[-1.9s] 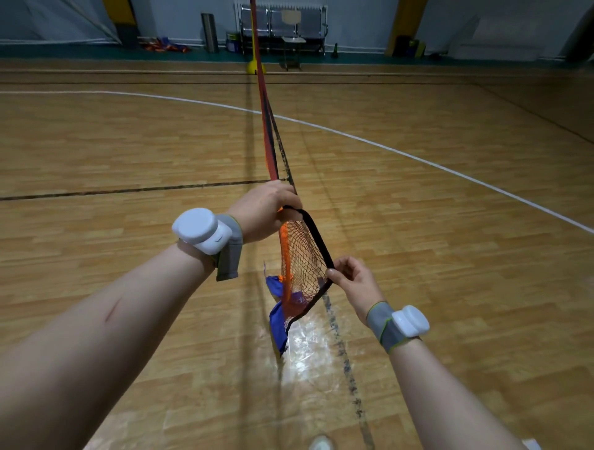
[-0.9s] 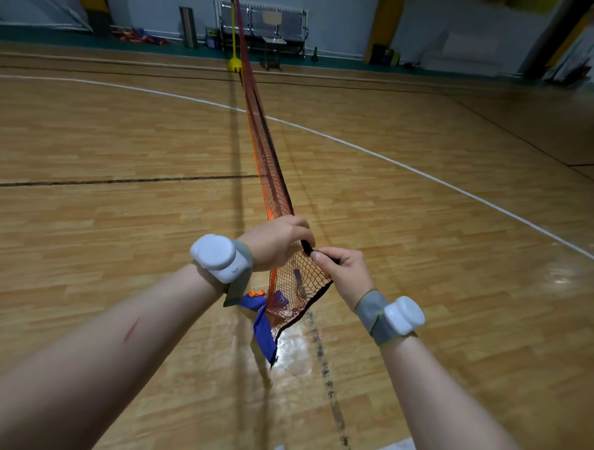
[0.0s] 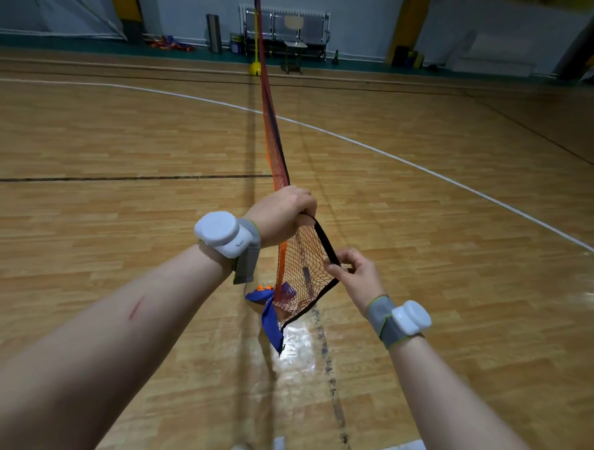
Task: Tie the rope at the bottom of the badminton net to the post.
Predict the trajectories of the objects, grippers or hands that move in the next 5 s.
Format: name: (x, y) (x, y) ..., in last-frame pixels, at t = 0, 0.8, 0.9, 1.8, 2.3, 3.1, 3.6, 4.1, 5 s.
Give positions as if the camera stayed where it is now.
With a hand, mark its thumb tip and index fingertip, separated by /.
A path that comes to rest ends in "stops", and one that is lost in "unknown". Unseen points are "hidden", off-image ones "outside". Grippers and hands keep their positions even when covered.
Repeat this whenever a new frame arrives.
orange badminton net with blue sleeve: (299, 258) (323, 305) (324, 315) (291, 332) (298, 408) (311, 434) outside outside outside
left hand: (309, 213)/(305, 215) (326, 268)/(339, 256) (331, 279)/(344, 258) (281, 271)/(273, 272) (318, 364)/(348, 351) (322, 349)/(308, 346) outside/(380, 446) outside outside
right hand: (324, 267)/(326, 263) (346, 286)/(342, 272) (347, 293)/(340, 280) (327, 336)/(332, 341) (338, 376)/(333, 356) (358, 432)/(372, 439) outside outside outside

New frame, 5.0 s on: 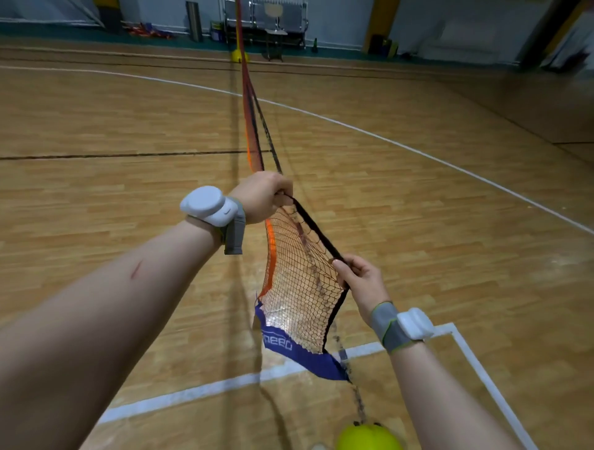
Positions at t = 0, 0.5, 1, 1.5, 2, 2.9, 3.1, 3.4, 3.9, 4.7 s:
orange badminton net with blue sleeve: (295, 260) (302, 297) (328, 318) (343, 317) (367, 357) outside outside outside outside outside
left hand: (283, 198)/(282, 201) (317, 259)/(348, 255) (358, 269)/(353, 271) (354, 239)/(352, 244) (344, 272)/(354, 274) (382, 431)/(383, 422) (369, 437)/(378, 427) (323, 413)/(326, 408) outside outside
right hand: (332, 262)/(330, 264) (329, 273)/(322, 269) (352, 295)/(365, 295) (384, 322)/(389, 323) (426, 360)/(427, 360) outside outside outside outside outside

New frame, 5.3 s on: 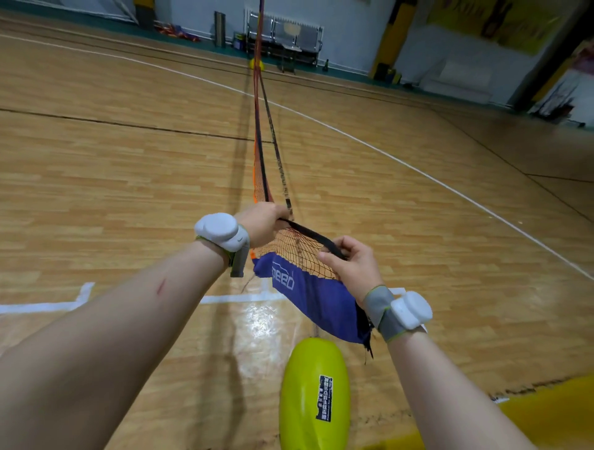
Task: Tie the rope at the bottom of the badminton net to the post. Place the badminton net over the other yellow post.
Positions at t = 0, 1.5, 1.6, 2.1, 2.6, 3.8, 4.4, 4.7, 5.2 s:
orange badminton net with blue sleeve: (299, 255) (304, 228) (318, 222) (379, 187) (573, 92) hidden hidden hidden hidden
left hand: (284, 223)/(285, 224) (323, 171)/(319, 183) (333, 161)/(329, 174) (403, 74)/(390, 103) outside unknown
right hand: (316, 254)/(323, 256) (357, 218)/(350, 248) (365, 214)/(357, 242) (438, 186)/(428, 181) outside unknown

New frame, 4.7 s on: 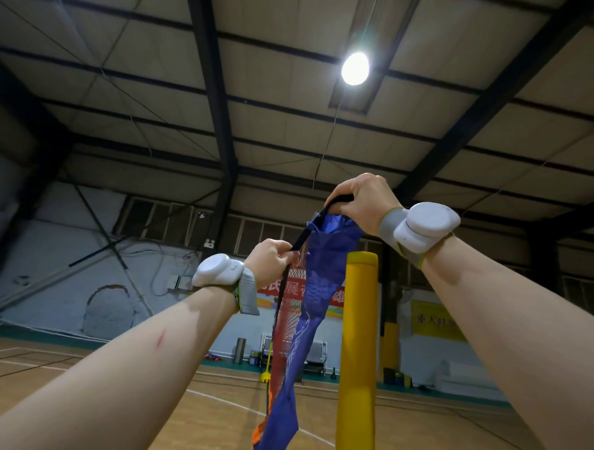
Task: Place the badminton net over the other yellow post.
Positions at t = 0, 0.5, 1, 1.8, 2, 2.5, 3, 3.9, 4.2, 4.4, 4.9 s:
orange badminton net with blue sleeve: (302, 306) (304, 319) (314, 339) (322, 365) (324, 367) (329, 368) (312, 382) (336, 341) (335, 340) (337, 341) (337, 348)
left hand: (297, 251)/(298, 262) (302, 249)/(315, 239) (343, 243)/(339, 244) (337, 254)/(339, 257) (340, 254)/(343, 258) (345, 242)/(350, 247) (327, 261)/(328, 265) (327, 349)/(328, 343) (330, 319)/(336, 317) (339, 283)/(336, 294) (335, 299)/(338, 308)
right hand: (332, 205)/(324, 204) (340, 217)/(331, 215) (345, 238)/(337, 234) (364, 257)/(368, 259) (368, 252)/(370, 254) (385, 243)/(387, 245) (366, 265)/(368, 265) (363, 312)/(369, 318) (360, 299)/(361, 299) (364, 293)/(362, 298) (363, 305)/(360, 313)

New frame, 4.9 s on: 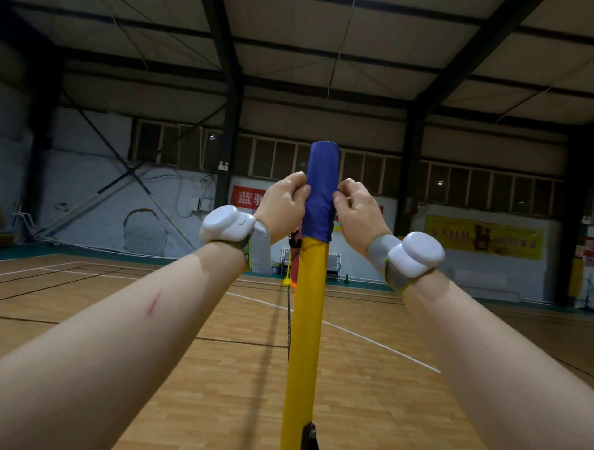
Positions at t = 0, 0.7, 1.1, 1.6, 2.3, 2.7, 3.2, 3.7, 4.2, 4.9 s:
left hand: (307, 185)/(310, 194) (303, 192)/(303, 206) (308, 164)/(307, 176) (305, 192)/(306, 197) (302, 198)/(300, 210) (316, 152)/(311, 165) (315, 170)/(309, 179) (306, 190)/(304, 202) (311, 156)/(311, 167) (307, 160)/(303, 174)
right hand: (334, 190)/(331, 197) (333, 174)/(336, 185) (334, 166)/(331, 178) (326, 160)/(328, 170) (327, 193)/(329, 199) (330, 169)/(335, 180) (333, 171)/(334, 182) (326, 210)/(326, 220) (334, 157)/(333, 170) (333, 158)/(330, 171)

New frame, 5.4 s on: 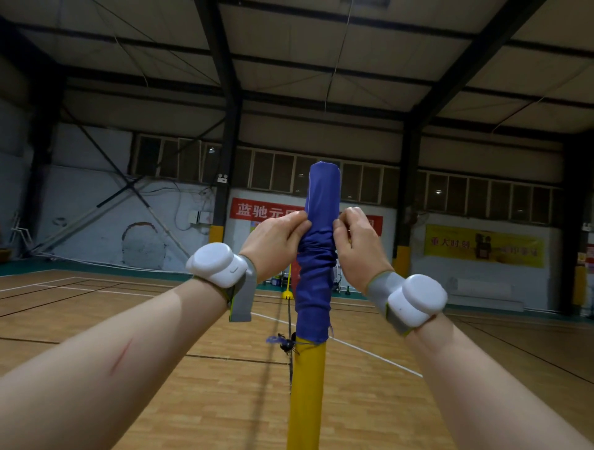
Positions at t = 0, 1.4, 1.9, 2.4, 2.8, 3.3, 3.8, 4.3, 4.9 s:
left hand: (308, 221)/(307, 228) (311, 177)/(308, 193) (312, 207)/(311, 222) (306, 213)/(305, 225) (301, 174)/(303, 180) (313, 176)/(311, 197) (317, 165)/(315, 192) (312, 192)/(309, 212) (326, 165)/(315, 184)
right hand: (336, 219)/(334, 229) (334, 169)/(333, 188) (336, 198)/(333, 213) (333, 216)/(332, 230) (355, 183)/(348, 201) (334, 173)/(339, 193) (336, 173)/(339, 189) (335, 203)/(332, 220) (337, 215)/(326, 217)

